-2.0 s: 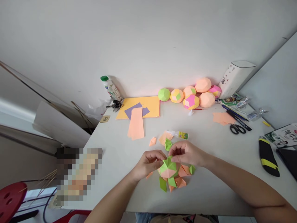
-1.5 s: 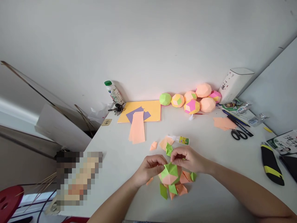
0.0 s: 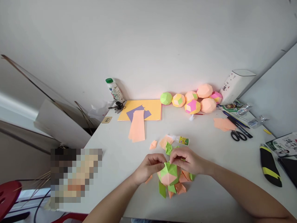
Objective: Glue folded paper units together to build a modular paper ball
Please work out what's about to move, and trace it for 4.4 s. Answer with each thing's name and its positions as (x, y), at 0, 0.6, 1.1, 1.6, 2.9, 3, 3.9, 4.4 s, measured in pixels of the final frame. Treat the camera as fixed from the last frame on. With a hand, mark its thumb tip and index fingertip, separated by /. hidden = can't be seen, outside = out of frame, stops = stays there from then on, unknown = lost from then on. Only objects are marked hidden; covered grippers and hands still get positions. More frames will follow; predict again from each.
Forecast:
partly built green and peach paper ball: (169, 174) (169, 177) (170, 178) (167, 176) (166, 167) (166, 166) (164, 164) (163, 167)
small white glue bottle with yellow-green label: (182, 140) (182, 140) (182, 140) (182, 140) (180, 139) (180, 139) (184, 148) (183, 152)
left hand: (165, 165)/(165, 168) (168, 168)/(168, 171) (169, 167)/(172, 170) (164, 168)/(160, 173) (164, 163)/(161, 164) (164, 162)/(161, 163) (162, 160)/(158, 162) (162, 163)/(161, 164)
right hand: (172, 160)/(171, 166) (170, 163)/(169, 166) (170, 165)/(169, 166) (171, 155)/(166, 163) (178, 141)/(177, 137) (179, 142)/(177, 137) (188, 152)/(181, 144) (187, 157)/(179, 149)

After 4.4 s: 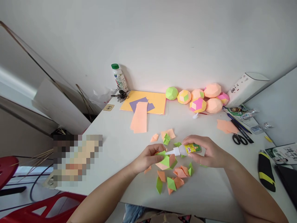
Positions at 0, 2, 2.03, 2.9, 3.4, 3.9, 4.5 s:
partly built green and peach paper ball: (166, 161) (167, 173) (167, 173) (169, 178) stops
small white glue bottle with yellow-green label: (187, 149) (191, 153) (191, 153) (189, 157) (190, 158) (191, 160) (192, 159)
right hand: (191, 154)/(184, 146) (192, 159)/(190, 149) (191, 159)/(191, 149) (187, 163)/(185, 150) (186, 164)/(183, 150) (186, 166)/(182, 151) (188, 163)/(183, 150)

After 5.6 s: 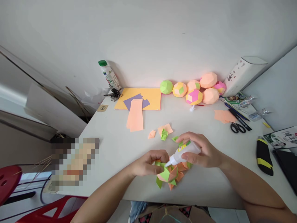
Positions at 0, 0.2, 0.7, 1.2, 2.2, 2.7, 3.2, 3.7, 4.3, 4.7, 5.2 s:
partly built green and peach paper ball: (167, 172) (167, 172) (168, 165) (169, 174) (168, 166) (169, 170) (169, 167) (167, 162) (167, 164) stops
small white glue bottle with yellow-green label: (185, 153) (186, 153) (182, 125) stops
folded green paper unit: (175, 139) (175, 139) (175, 139) (175, 139) (175, 135) (176, 146) (174, 151) (171, 144) (172, 152) (172, 157) (173, 159)
left hand: (164, 171)/(159, 166) (164, 171)/(159, 166) (160, 172)/(156, 169) (162, 179)/(156, 172) (164, 164)/(160, 162) (163, 169)/(158, 166) (164, 169)/(160, 165) (164, 164)/(159, 162) (163, 165)/(161, 164) (164, 164)/(159, 162) (164, 163)/(158, 160)
right hand: (182, 156)/(178, 143) (182, 156)/(178, 144) (182, 127)/(180, 123) (181, 129)/(178, 126) (178, 139)/(176, 139) (175, 148)/(176, 150) (173, 150)/(173, 152) (171, 143)/(174, 146) (171, 147)/(169, 150) (170, 152)/(167, 153) (170, 152)/(171, 156)

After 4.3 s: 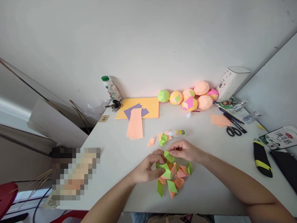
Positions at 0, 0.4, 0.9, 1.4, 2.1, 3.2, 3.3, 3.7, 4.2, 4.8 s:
folded green paper unit: (169, 156) (170, 161) (170, 163) (169, 163) (167, 161) (167, 161) (167, 161) (169, 163) (167, 163) hidden
left hand: (163, 171)/(161, 170) (163, 170)/(158, 168) (163, 169)/(158, 167) (164, 169)/(157, 166) (165, 167)/(157, 166) (166, 163)/(165, 164) (166, 164)/(166, 165) (166, 165)/(166, 165) (163, 163)/(163, 167) (164, 165)/(167, 162)
right hand: (169, 152)/(168, 156) (168, 158)/(166, 159) (168, 157)/(170, 161) (167, 158)/(171, 163) (165, 159)/(171, 164) (164, 161)/(172, 166) (164, 161)/(172, 166) (167, 167)/(173, 166) (166, 166)/(172, 167) (170, 165)/(166, 159)

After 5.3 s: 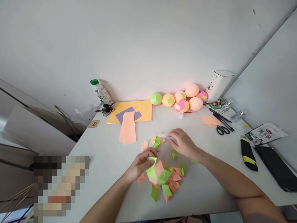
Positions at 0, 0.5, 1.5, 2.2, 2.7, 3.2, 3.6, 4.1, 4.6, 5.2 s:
partly built green and peach paper ball: (158, 172) (157, 168) (154, 163) (160, 175) (162, 169) stops
small white glue bottle with yellow-green label: (170, 136) (171, 133) (170, 135) (174, 129) (175, 143) (173, 150) (173, 156) stops
left hand: (155, 160)/(155, 163) (153, 156)/(152, 158) (150, 157)/(149, 161) (158, 162)/(157, 164) (157, 159)/(158, 161) stops
right hand: (171, 141)/(167, 140) (175, 137)/(170, 132) (173, 140)/(168, 133) (176, 132)/(176, 125) (177, 141)/(174, 139) (173, 160)/(172, 144) (173, 170)/(170, 149) stops

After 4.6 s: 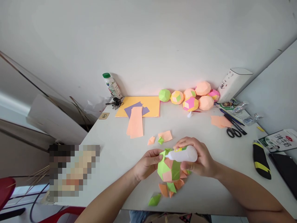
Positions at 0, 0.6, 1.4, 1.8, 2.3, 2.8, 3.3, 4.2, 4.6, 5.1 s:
small white glue bottle with yellow-green label: (185, 154) (185, 153) (178, 135) (183, 135) stops
left hand: (164, 156)/(166, 156) (164, 156)/(167, 156) (161, 157)/(164, 156) (161, 161)/(164, 158) (162, 165)/(166, 163) (162, 160)/(165, 159) (162, 160)/(164, 160) (165, 161)/(167, 162) (167, 165)/(167, 166) (167, 166)/(162, 169)
right hand: (182, 169)/(179, 148) (181, 167)/(180, 147) (180, 139)/(182, 139) (175, 142)/(175, 143) (172, 165)/(167, 158) (170, 158)/(170, 160) (169, 158)/(169, 161) (171, 159)/(172, 163) (170, 163)/(172, 165) (169, 164)/(170, 164)

